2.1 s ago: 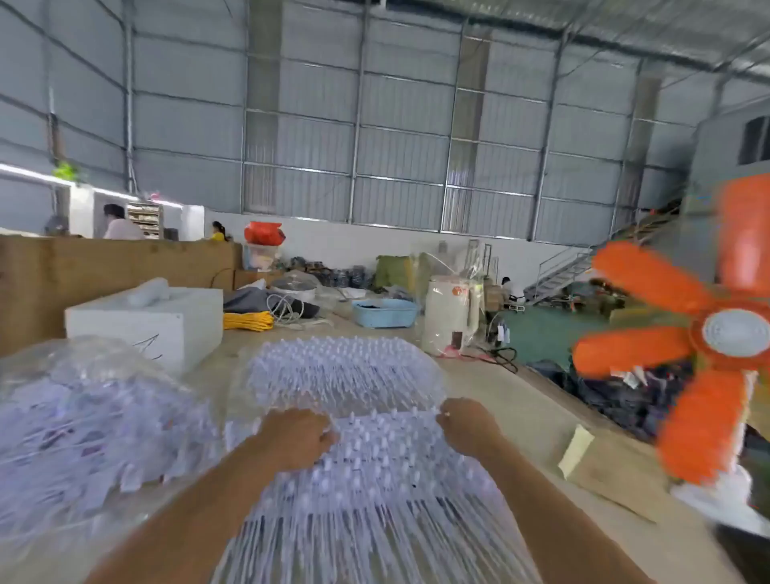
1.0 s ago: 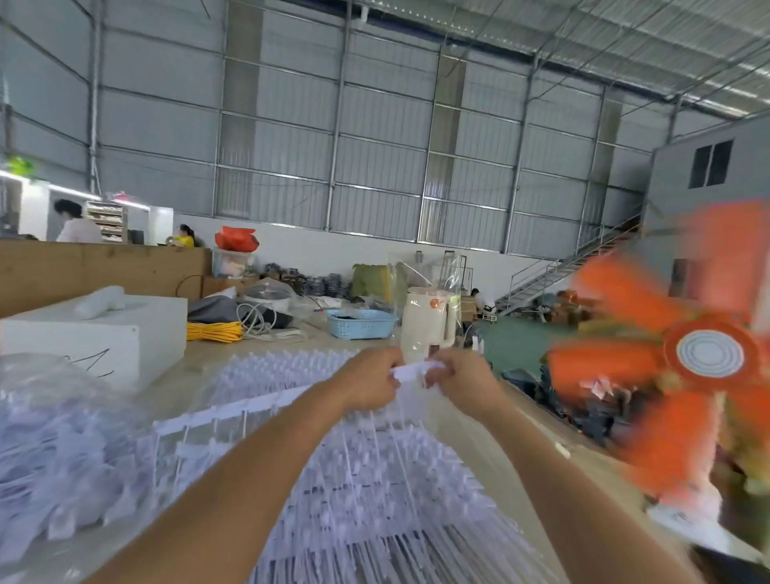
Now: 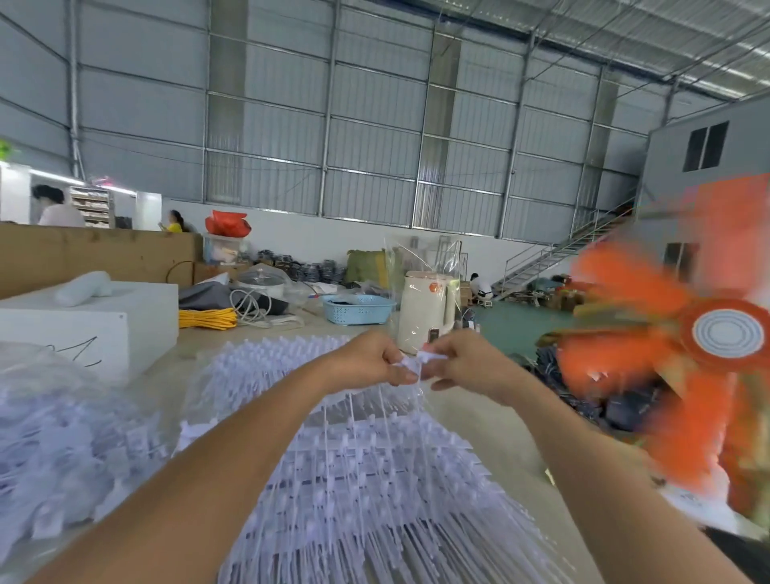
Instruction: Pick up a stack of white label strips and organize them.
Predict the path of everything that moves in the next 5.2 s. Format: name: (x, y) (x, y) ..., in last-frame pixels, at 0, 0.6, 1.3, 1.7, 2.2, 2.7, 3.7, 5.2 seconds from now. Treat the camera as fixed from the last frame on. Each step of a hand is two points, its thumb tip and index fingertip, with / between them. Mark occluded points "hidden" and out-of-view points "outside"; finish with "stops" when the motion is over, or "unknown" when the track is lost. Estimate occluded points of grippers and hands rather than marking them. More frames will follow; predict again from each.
strip of white label ties: (331, 395) (281, 409) (311, 418) (341, 419) (331, 384) (308, 417) (334, 413) (371, 384)
left hand: (415, 376)/(394, 378) (414, 383)/(407, 389) (368, 355)/(365, 367) (408, 408)/(409, 403) (410, 346)/(395, 350) (395, 429)/(408, 429) (403, 399)/(394, 384) (361, 374)/(367, 405)
right hand: (426, 366)/(425, 368) (392, 378)/(425, 388) (514, 300)/(512, 323) (402, 371)/(427, 389) (401, 329)/(417, 360) (407, 376)/(425, 391) (386, 373)/(404, 405) (372, 319)/(391, 359)

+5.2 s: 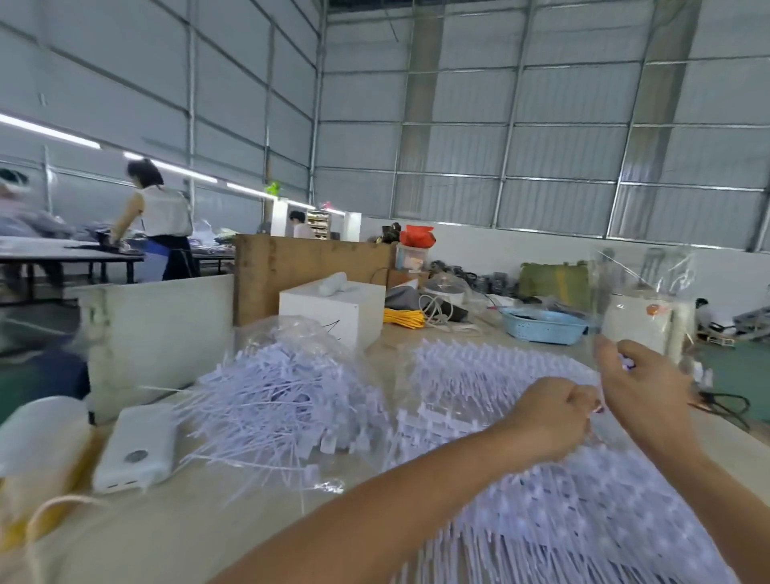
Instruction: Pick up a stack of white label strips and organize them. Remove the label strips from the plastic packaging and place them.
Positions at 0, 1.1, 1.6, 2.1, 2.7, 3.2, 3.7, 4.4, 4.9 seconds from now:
clear plastic bag: (295, 391) (316, 373) (328, 376) (305, 365) (309, 384) (285, 377) (288, 354) (310, 341) (277, 340)
heap of loose white label ties: (279, 407) (296, 393) (307, 386) (293, 386) (276, 386) (268, 383) (293, 378) (303, 382) (304, 371)
left hand: (587, 388)/(591, 423) (328, 438)/(328, 370) (373, 404)/(345, 352) (354, 391)/(351, 346) (329, 359)/(311, 355) (197, 327)/(203, 325) (230, 305)/(230, 299) (299, 343)/(307, 322) (322, 388)/(325, 347)
right hand: (601, 334)/(627, 379) (405, 346)/(396, 363) (414, 389)/(416, 340) (363, 318)/(359, 324) (415, 323)/(416, 314) (285, 389)/(299, 400) (273, 394)/(275, 359) (305, 339)/(312, 328) (397, 381)/(390, 339)

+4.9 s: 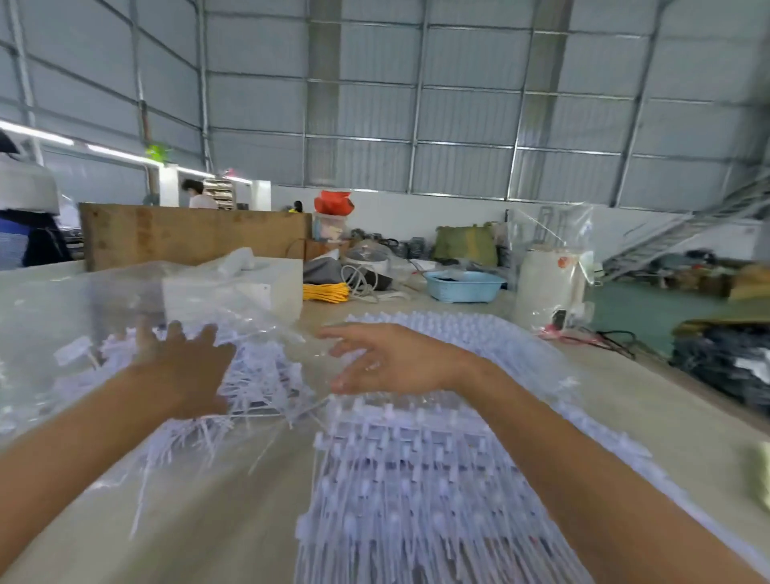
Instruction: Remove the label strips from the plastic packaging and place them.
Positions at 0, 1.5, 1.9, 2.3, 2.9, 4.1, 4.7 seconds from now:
strip of white label ties: hidden (412, 371) (407, 417) (504, 422) (496, 391) (418, 381) (479, 418)
clear plastic bag: (150, 349) (227, 367) stops
left hand: (229, 402)/(228, 346) (522, 392)/(518, 373) (513, 429)/(500, 422) (506, 429)/(485, 438) (531, 408)/(526, 408) (511, 394)/(512, 381) (490, 426)/(470, 442)
right hand: (326, 384)/(311, 329) (536, 399)/(527, 398) (512, 417)/(522, 439) (519, 414)/(516, 425) (631, 371)/(615, 385) (531, 390)/(524, 413) (666, 379)/(675, 377)

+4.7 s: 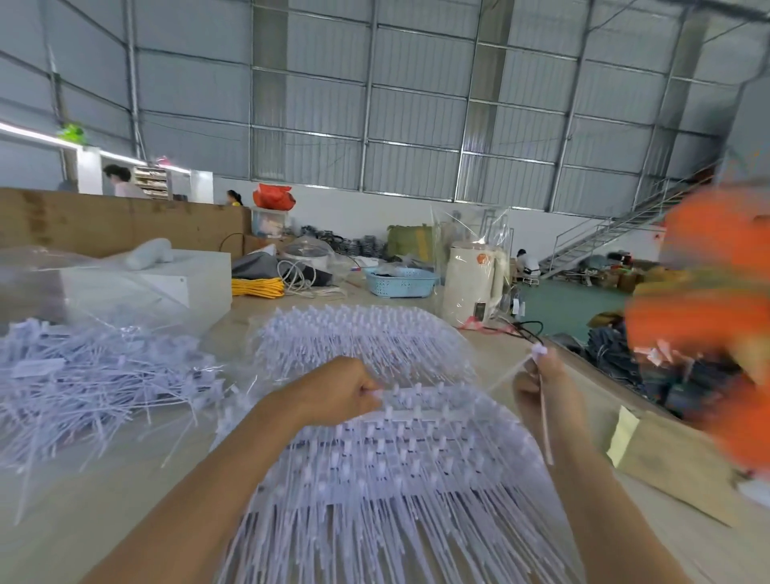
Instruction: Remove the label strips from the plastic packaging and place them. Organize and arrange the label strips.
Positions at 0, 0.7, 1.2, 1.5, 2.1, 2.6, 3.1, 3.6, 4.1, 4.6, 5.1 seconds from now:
strip of white label ties: (375, 395) hidden hidden hidden (302, 419) (302, 419) (391, 383) (400, 377) (399, 382) (389, 388) (398, 369)
left hand: (379, 400)/(362, 416) (453, 401)/(455, 389) (406, 324)/(429, 323) (126, 370)/(143, 377) (164, 378)/(166, 370) (353, 398)/(360, 390) (402, 392)/(393, 376) (368, 369)/(371, 354) (392, 365)/(392, 380) (384, 379)/(387, 389) (399, 365)/(393, 376)
right hand: (525, 352)/(530, 349) (447, 340)/(439, 369) (474, 326)/(469, 312) (442, 354)/(450, 344) (437, 365)/(436, 356) (429, 376)/(425, 368) (392, 377)/(387, 391) (443, 375)/(440, 379) (397, 381)/(401, 377) (404, 393)/(396, 390) (392, 373)/(390, 378)

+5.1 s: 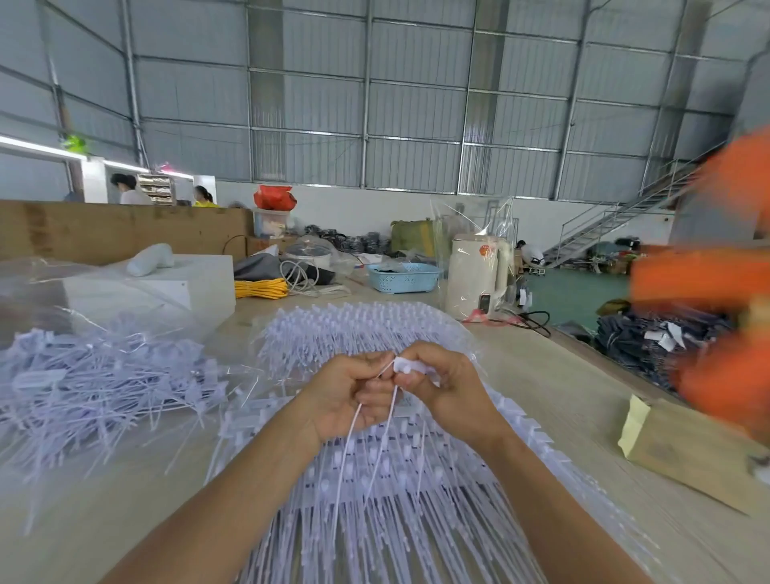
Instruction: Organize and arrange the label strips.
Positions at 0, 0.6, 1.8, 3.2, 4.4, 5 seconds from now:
strip of white label ties: (399, 366) (348, 337) (396, 389) (388, 375) (388, 378) (412, 364)
left hand: (399, 362)/(394, 373) (370, 334)/(352, 333) (406, 362)/(401, 388) (399, 349)/(392, 369) (396, 323)/(409, 376) (413, 362)/(378, 345)
right hand: (393, 370)/(390, 375) (474, 328)/(473, 348) (390, 391)/(397, 404) (396, 381)/(409, 405) (388, 376)/(386, 380) (395, 372)/(399, 345)

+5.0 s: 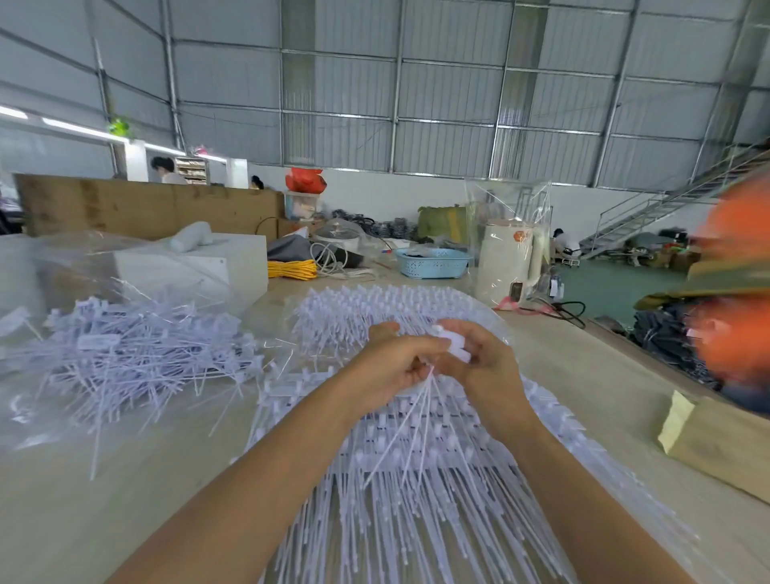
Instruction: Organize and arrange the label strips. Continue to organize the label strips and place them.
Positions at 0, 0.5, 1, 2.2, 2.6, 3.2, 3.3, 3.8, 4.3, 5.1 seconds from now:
strip of white label ties: (445, 346) (449, 325) (91, 209) hidden hidden hidden hidden hidden hidden hidden
strip of white label ties: hidden hidden hidden (393, 383) (396, 370) (433, 339) (421, 359) (377, 329) (370, 339) (369, 324)
left hand: (448, 343)/(411, 325) (447, 339)/(454, 352) (112, 223)/(129, 230) (332, 360)/(352, 361) (333, 364)/(330, 357) (342, 337)/(346, 331) (346, 338)/(353, 330) (371, 333)/(375, 327) (360, 320)/(350, 341) (353, 271)/(367, 316)
right hand: (428, 352)/(434, 325) (448, 329)/(449, 307) (437, 340)/(434, 322) (433, 369)/(426, 364) (433, 380)/(429, 344) (519, 361)/(492, 337) (500, 376)/(476, 338) (370, 333)/(382, 349) (365, 341)/(359, 345) (373, 330)/(367, 312)

